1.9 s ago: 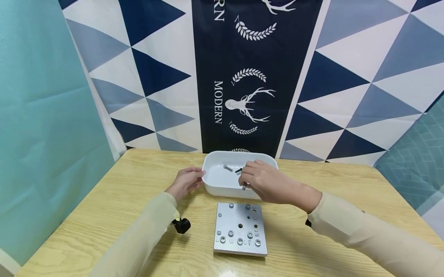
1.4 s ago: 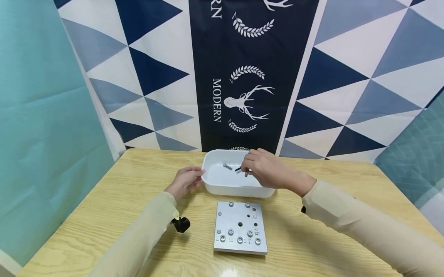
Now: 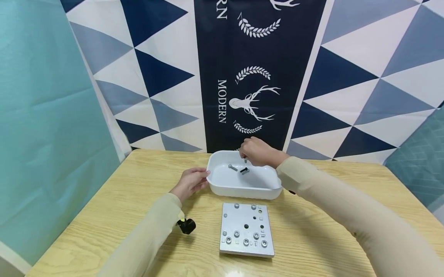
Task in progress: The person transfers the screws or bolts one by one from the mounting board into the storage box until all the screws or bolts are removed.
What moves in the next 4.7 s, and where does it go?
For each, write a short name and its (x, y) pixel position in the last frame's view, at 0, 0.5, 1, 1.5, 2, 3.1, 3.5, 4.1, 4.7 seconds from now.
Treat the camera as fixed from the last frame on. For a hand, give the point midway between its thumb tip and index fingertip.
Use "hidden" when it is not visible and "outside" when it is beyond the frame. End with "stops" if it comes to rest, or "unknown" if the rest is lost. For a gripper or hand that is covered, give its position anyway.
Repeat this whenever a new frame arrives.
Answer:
right hand: (252, 158) (252, 158) (259, 172) (264, 194) (269, 218) (267, 244) (268, 246) (272, 242) (272, 240)

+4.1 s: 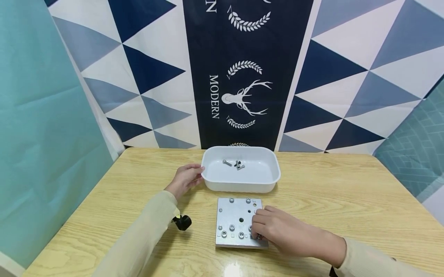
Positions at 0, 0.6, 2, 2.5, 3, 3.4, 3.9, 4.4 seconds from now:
silver socket-head bolt: (259, 236) (259, 236) (258, 211) (256, 201) (256, 195) (256, 190) (252, 186) (248, 179)
right hand: (266, 234) (266, 232) (266, 209) (263, 197) (264, 192) (264, 188) (260, 183) (256, 176)

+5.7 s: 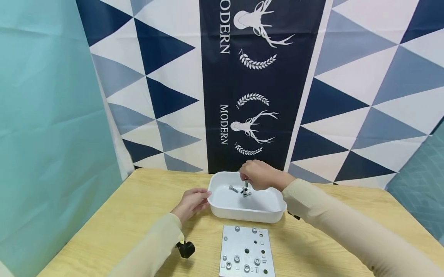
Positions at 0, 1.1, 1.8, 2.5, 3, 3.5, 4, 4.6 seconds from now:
silver socket-head bolt: (246, 184) (220, 192) stops
right hand: (255, 181) (254, 191) (254, 232) (254, 268) stops

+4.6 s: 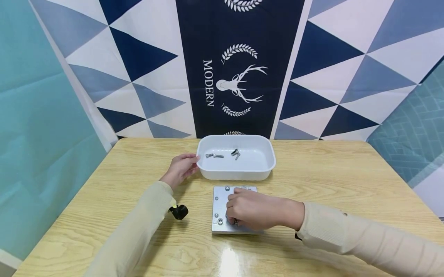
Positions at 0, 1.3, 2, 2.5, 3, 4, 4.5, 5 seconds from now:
silver socket-head bolt: (237, 222) (237, 221) (236, 211) (237, 205) (240, 197) (242, 184) (240, 172) (241, 161)
right hand: (243, 222) (243, 219) (243, 210) (244, 204) (246, 196) (247, 183) (245, 171) (247, 161)

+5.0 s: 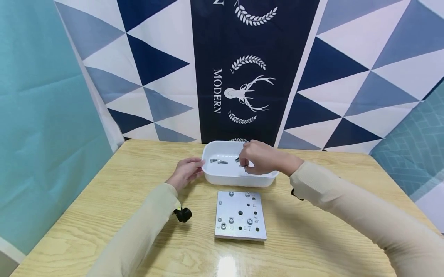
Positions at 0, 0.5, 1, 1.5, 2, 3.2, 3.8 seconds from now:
silver socket-head bolt: (246, 168) (242, 159) (237, 153) (230, 163) stops
right hand: (251, 169) (247, 160) (243, 152) (241, 151) (242, 166) (237, 212) (231, 228)

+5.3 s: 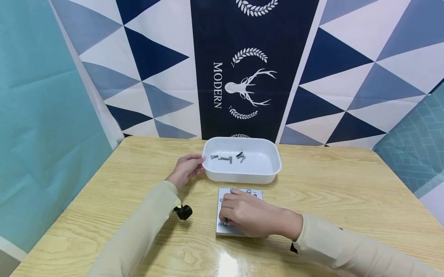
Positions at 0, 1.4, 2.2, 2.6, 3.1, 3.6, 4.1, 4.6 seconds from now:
silver socket-head bolt: (225, 222) (227, 213) (231, 197) (233, 189) (234, 181) (233, 171) (232, 163) (232, 153)
right hand: (232, 222) (234, 213) (238, 196) (239, 188) (241, 180) (240, 170) (238, 162) (238, 154)

